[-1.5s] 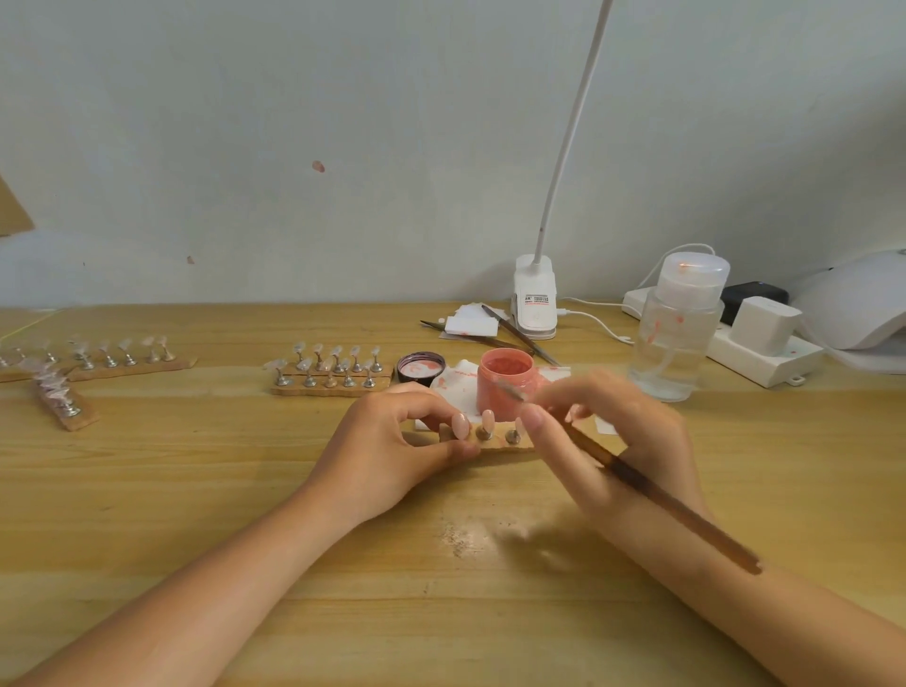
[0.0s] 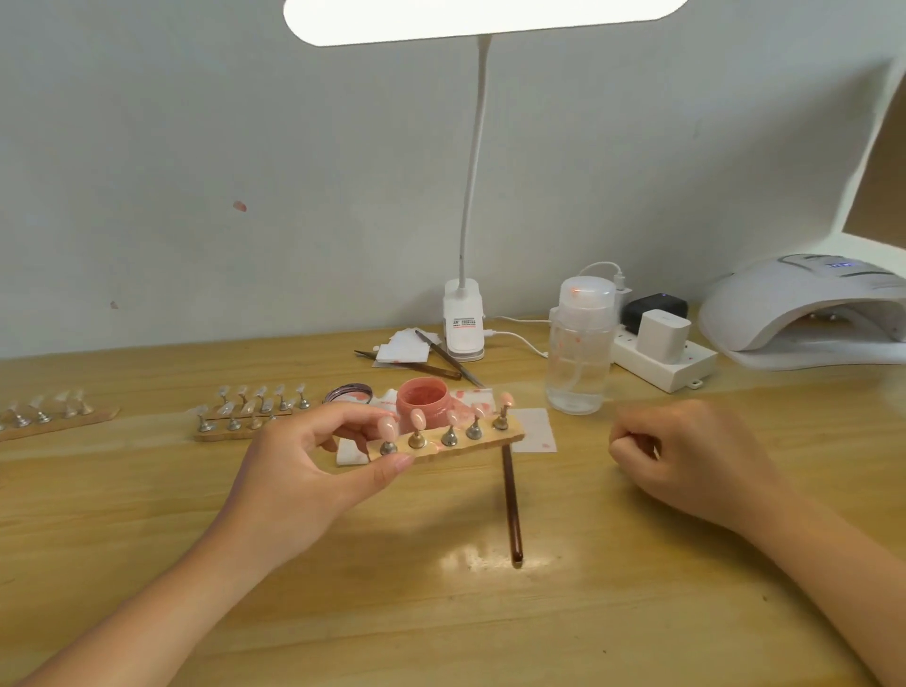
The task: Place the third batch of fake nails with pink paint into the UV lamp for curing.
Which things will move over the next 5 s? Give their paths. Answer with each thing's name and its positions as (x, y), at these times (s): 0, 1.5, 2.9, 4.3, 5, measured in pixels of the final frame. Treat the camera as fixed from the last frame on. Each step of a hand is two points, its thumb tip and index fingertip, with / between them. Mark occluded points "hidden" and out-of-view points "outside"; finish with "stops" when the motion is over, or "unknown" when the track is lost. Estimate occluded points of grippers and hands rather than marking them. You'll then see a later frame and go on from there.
wooden holder with pink fake nails: (447, 442) (830, 339) (813, 357) (818, 354) (846, 337)
wooden holder with painted fake nails: (831, 317) hidden outside hidden hidden
left hand: (429, 464)/(403, 433) (835, 345)/(822, 327) (819, 353)/(793, 341) (836, 355)/(793, 329) (813, 350)/(811, 327)
right hand: (617, 441)/(629, 466) (877, 329)/(872, 318) outside (809, 384)/(835, 376) (814, 340)/(830, 346)

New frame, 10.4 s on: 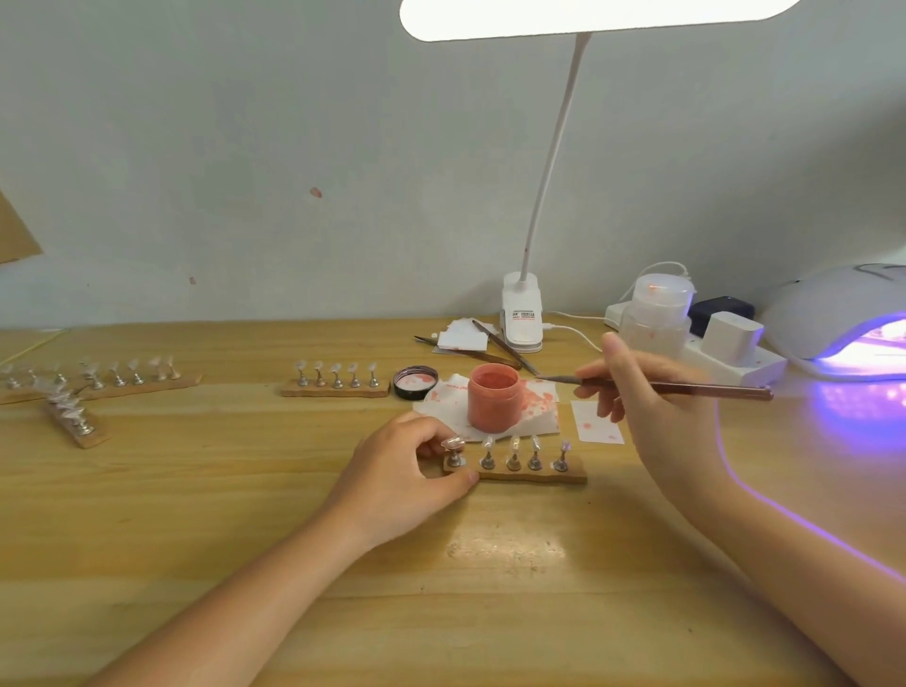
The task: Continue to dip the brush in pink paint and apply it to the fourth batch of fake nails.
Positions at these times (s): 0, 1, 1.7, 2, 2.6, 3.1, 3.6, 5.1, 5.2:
brown-handled nail brush: (654, 387) (523, 325) (583, 304) (603, 305) (574, 480) (565, 478) (563, 475) (563, 476) (573, 483)
wooden holder with clear fake nails: (515, 473) (486, 470) stops
left hand: (480, 470)/(468, 455) (469, 450)/(464, 438) stops
right hand: (605, 336)/(573, 368) (467, 324)/(515, 353) (542, 273)/(562, 326) (559, 253)/(553, 322) (510, 419)/(477, 464) (482, 431)/(486, 476) (493, 421)/(479, 473) (498, 423)/(480, 480) (502, 426)/(480, 476)

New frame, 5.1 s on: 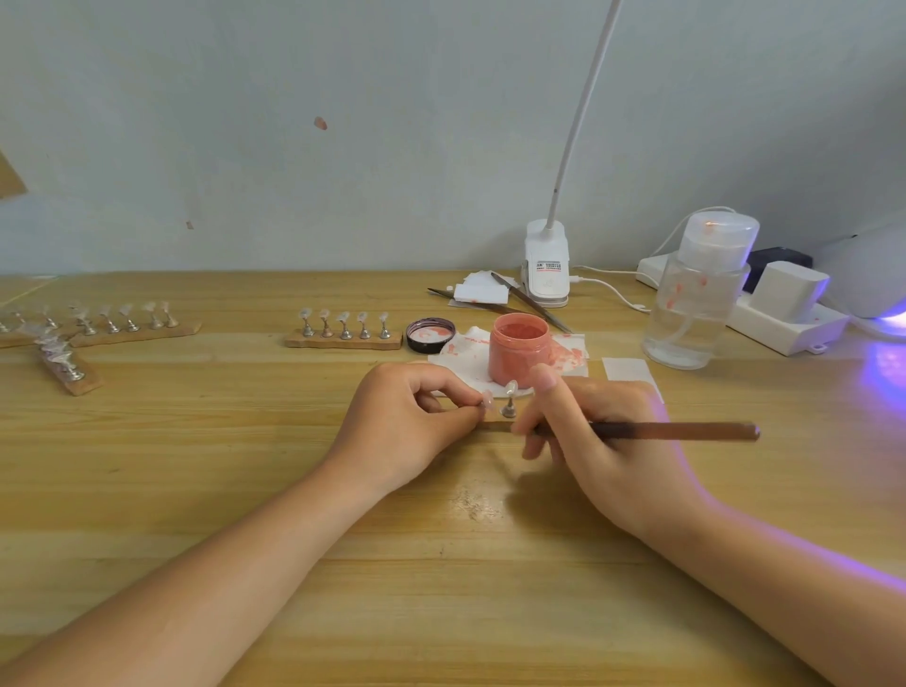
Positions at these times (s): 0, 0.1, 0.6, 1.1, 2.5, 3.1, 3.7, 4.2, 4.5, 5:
brown-handled nail brush: (619, 429) (630, 437) (635, 437) (628, 431) (616, 434) (618, 439) (620, 455) (634, 426) (645, 426) (648, 429)
left hand: (491, 408)/(493, 408) (488, 407)/(491, 410) (496, 408)/(489, 408) (492, 400)/(475, 404) (490, 404)/(473, 408) (490, 403)/(478, 408) (488, 398)/(473, 402) (503, 396)/(500, 391) stops
right hand: (535, 369)/(510, 435) (539, 372)/(509, 430) (546, 365)/(515, 422) (535, 358)/(513, 409) (517, 376)/(506, 434) (515, 376)/(503, 440) (513, 391)/(496, 445) (536, 353)/(514, 401) (546, 353)/(522, 405) (544, 357)/(523, 422)

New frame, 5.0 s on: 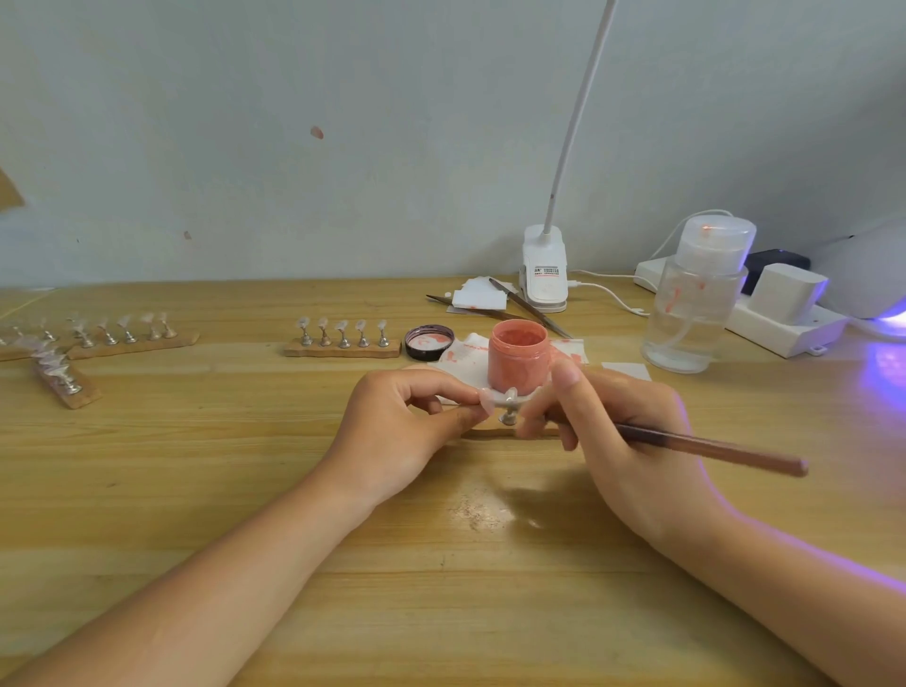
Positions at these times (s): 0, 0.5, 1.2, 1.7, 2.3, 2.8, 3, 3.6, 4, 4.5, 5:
brown-handled nail brush: (648, 436) (641, 442) (633, 441) (637, 431) (659, 443) (654, 263) (597, 263) (592, 262) (629, 251) (648, 376) (629, 436)
single fake nail on a metal stand: (487, 405) (485, 407) (478, 404) (472, 402) (472, 402) (470, 390) (470, 387) (474, 390) (475, 389) (481, 397) (478, 401)
left hand: (496, 412)/(497, 405) (490, 416)/(495, 410) (496, 408)/(492, 405) (485, 404)/(486, 404) (486, 404)/(487, 404) (482, 401)/(488, 404) (481, 400)/(485, 398) (487, 399)/(487, 392) (486, 402)/(486, 393) (487, 407)/(492, 406) (496, 400)/(496, 392)
right hand: (542, 365)/(522, 431) (546, 374)/(521, 437) (536, 374)/(516, 433) (550, 360)/(519, 407) (537, 383)/(525, 435) (569, 235)/(605, 271) (519, 256)/(566, 292) (526, 257)/(572, 286) (564, 244)/(602, 283) (571, 308)/(527, 369) (559, 366)/(510, 428)

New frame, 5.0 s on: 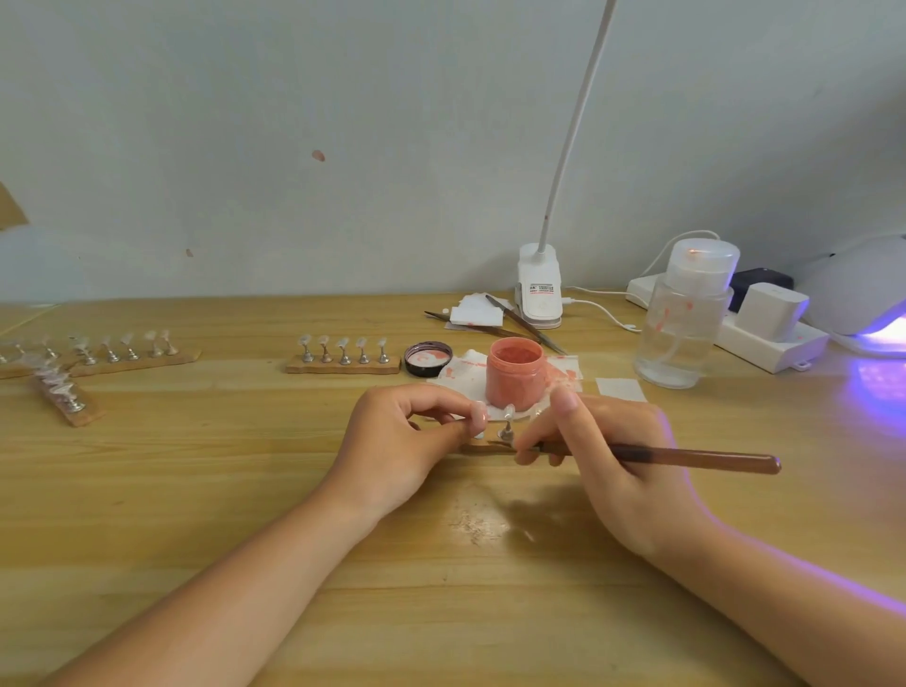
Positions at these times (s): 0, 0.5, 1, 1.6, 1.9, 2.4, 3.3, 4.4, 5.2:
brown-handled nail brush: (623, 453) (623, 457) (618, 459) (634, 470) (625, 467) (627, 465) (622, 460) (623, 457) (628, 452)
right hand: (556, 386)/(509, 445) (557, 390)/(513, 447) (536, 395)/(508, 452) (547, 396)/(507, 443) (548, 392)/(502, 427) (550, 389)/(504, 433) (546, 388)/(506, 441) (558, 389)/(510, 441) (556, 361)/(519, 382)

